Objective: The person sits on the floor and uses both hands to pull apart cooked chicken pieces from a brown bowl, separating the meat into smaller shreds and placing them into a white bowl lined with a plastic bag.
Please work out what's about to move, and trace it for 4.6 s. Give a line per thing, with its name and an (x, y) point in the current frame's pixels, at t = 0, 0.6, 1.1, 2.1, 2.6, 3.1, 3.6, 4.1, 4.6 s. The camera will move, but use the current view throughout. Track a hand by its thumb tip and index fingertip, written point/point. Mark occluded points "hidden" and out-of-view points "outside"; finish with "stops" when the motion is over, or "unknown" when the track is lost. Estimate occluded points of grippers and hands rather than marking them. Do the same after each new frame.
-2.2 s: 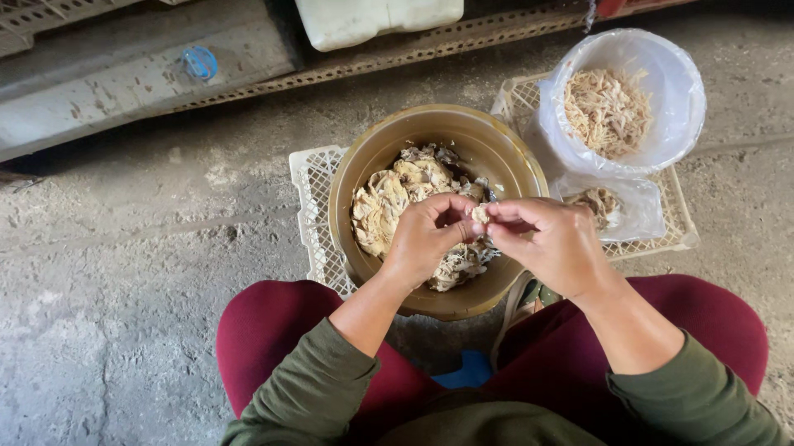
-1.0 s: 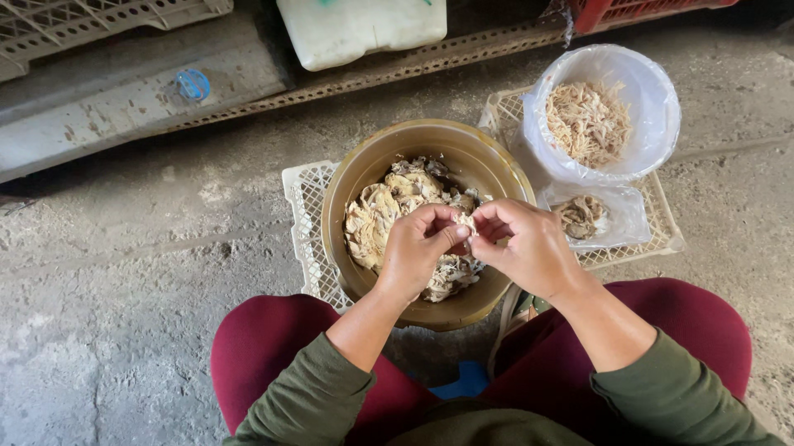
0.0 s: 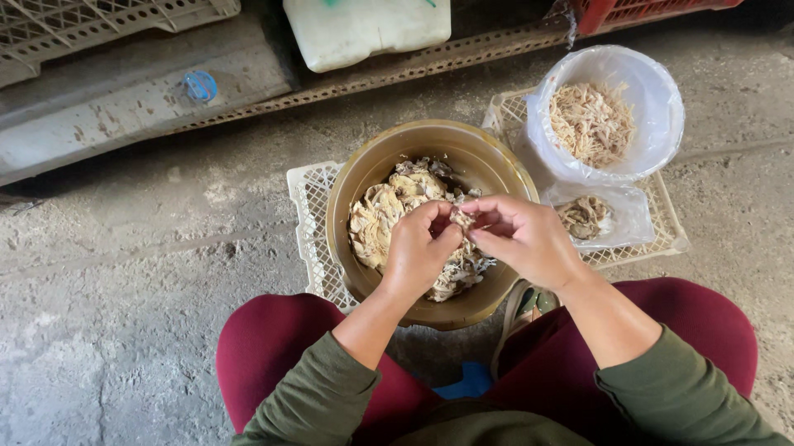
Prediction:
small cooked chicken piece: (462, 219) (469, 217) (506, 192) hidden hidden hidden hidden hidden hidden
pale cooked chicken chunk: hidden hidden hidden (430, 209) (461, 203) (484, 196) (471, 202) (470, 198) (458, 209)
left hand: (455, 227)/(459, 217) (464, 227)/(462, 216) (454, 212)/(457, 207) (448, 219)/(434, 212) (455, 212)/(464, 203) (443, 207)/(442, 194) (468, 222)/(465, 205) (457, 214)/(456, 201) (466, 217)/(467, 204)
right hand: (480, 232)/(469, 208) (481, 212)/(469, 209) (518, 191)/(510, 187) (520, 173)/(506, 170) (464, 228)/(465, 187) (492, 199)/(490, 175) (478, 210)/(475, 186) (490, 196)/(486, 181) (478, 215)/(472, 200)

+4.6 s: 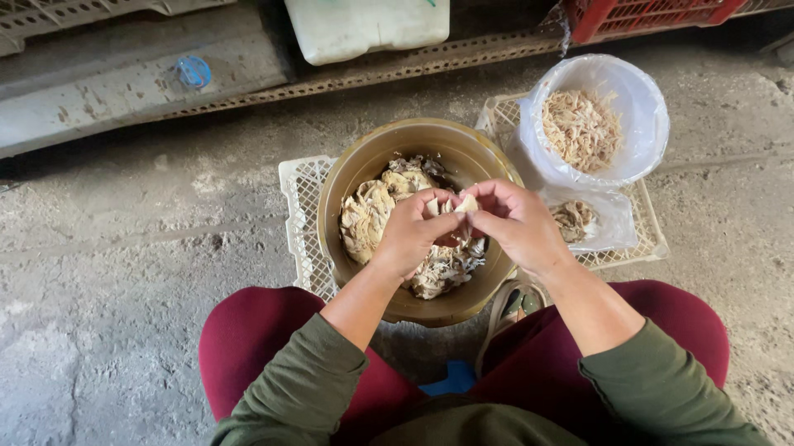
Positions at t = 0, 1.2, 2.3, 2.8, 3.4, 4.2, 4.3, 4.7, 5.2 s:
right hand: (471, 214)/(465, 199) (485, 197)/(480, 187) (487, 201)/(483, 194) (481, 215)/(476, 207) (475, 223)/(473, 197) (478, 218)/(476, 193) (477, 217)/(475, 195) (505, 190)/(499, 181) (474, 215)/(473, 202)

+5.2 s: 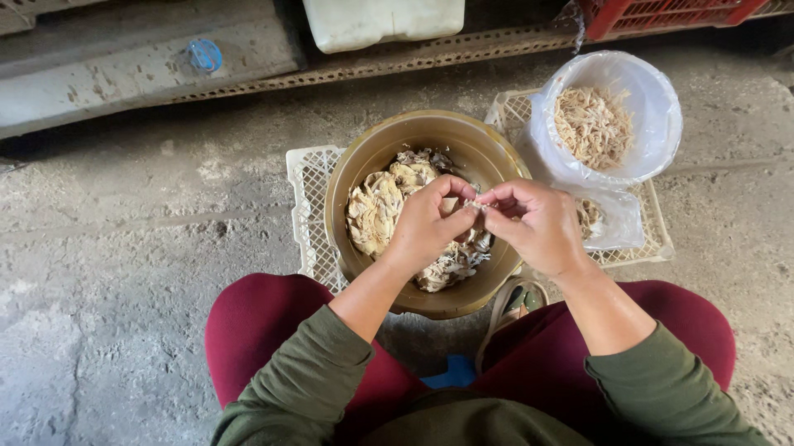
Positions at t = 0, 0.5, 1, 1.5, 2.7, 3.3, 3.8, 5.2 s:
left hand: (474, 211)/(472, 200) (471, 207)/(475, 200) (475, 210)/(474, 203) (475, 200)/(474, 197) (480, 215)/(470, 203) (476, 208)/(474, 203) (476, 205)/(473, 212) (484, 224)/(477, 213)
right hand: (485, 211)/(484, 197) (520, 181)/(517, 174) (484, 218)/(485, 203) (486, 220)/(484, 193) (484, 220)/(486, 202) (506, 189)/(500, 179) (492, 212)/(491, 198) (477, 212)/(474, 198)

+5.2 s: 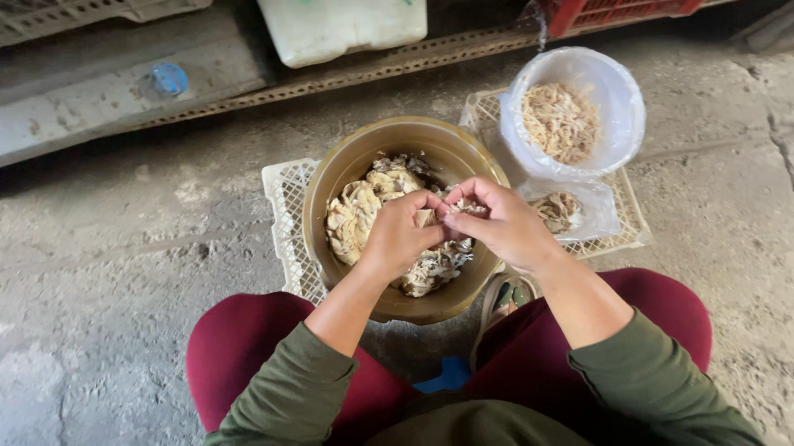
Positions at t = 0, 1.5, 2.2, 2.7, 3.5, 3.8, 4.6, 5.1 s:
pale cooked chicken chunk: (429, 217) (417, 205) (435, 206) (430, 205) (436, 211) (435, 212) (436, 218) (446, 212)
left hand: (456, 227)/(450, 217) (440, 212)/(436, 201) (446, 213)/(442, 203) (434, 217)/(447, 201) (448, 222)/(446, 207) (445, 222)/(443, 207) (445, 229)/(443, 219) (448, 224)/(446, 220)
right hand: (448, 216)/(445, 202) (478, 200)/(474, 197) (465, 212)/(462, 212) (453, 217)/(449, 205) (458, 223)/(461, 210) (455, 216)/(459, 211) (460, 230)/(458, 222) (469, 199)/(469, 194)

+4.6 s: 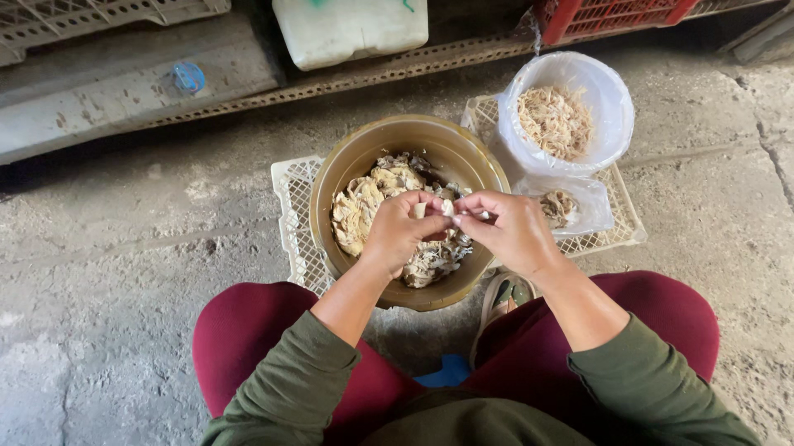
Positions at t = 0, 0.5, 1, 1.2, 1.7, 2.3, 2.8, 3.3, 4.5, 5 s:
pale cooked chicken chunk: (437, 209) (446, 204) (445, 204) (445, 207) (456, 203) (441, 204) (441, 201) (442, 199) stops
left hand: (445, 220)/(443, 211) (448, 215)/(446, 212) (447, 217)/(444, 207) (451, 221)/(445, 214) (455, 211)/(451, 210) (454, 211)/(453, 205) (447, 204)/(453, 200) (446, 208)/(450, 203) (440, 212)/(438, 192) (443, 209)/(442, 198)
right hand: (460, 220)/(457, 213) (468, 192)/(467, 188) (458, 214)/(457, 211) (454, 215)/(453, 208) (470, 194)/(469, 193) (473, 192)/(471, 196) (466, 202)/(466, 197) (458, 216)/(454, 197) (457, 212)/(456, 204) (468, 189)/(465, 185)

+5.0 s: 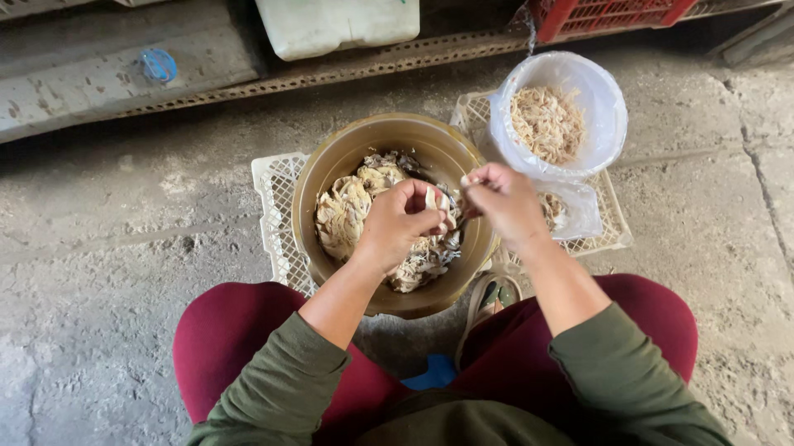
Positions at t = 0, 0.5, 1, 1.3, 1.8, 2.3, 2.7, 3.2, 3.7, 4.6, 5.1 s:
left hand: (439, 215)/(437, 203) (439, 219)/(439, 210) (436, 215)/(436, 197) (440, 218)/(435, 200) (443, 217)/(442, 207) (448, 214)/(442, 199) (445, 213)/(445, 209) (445, 213)/(447, 207) (442, 216)/(445, 208) (439, 211)/(430, 184) (440, 210)/(435, 200)
right hand: (464, 194)/(461, 190) (455, 213)/(451, 206) (454, 216)/(451, 209) (455, 215)/(450, 208) (453, 208)/(449, 200) (459, 205)/(457, 199) (458, 218)/(457, 207) (475, 191)/(469, 186) (472, 188)/(470, 187) (456, 214)/(451, 194) (454, 207)/(447, 200)

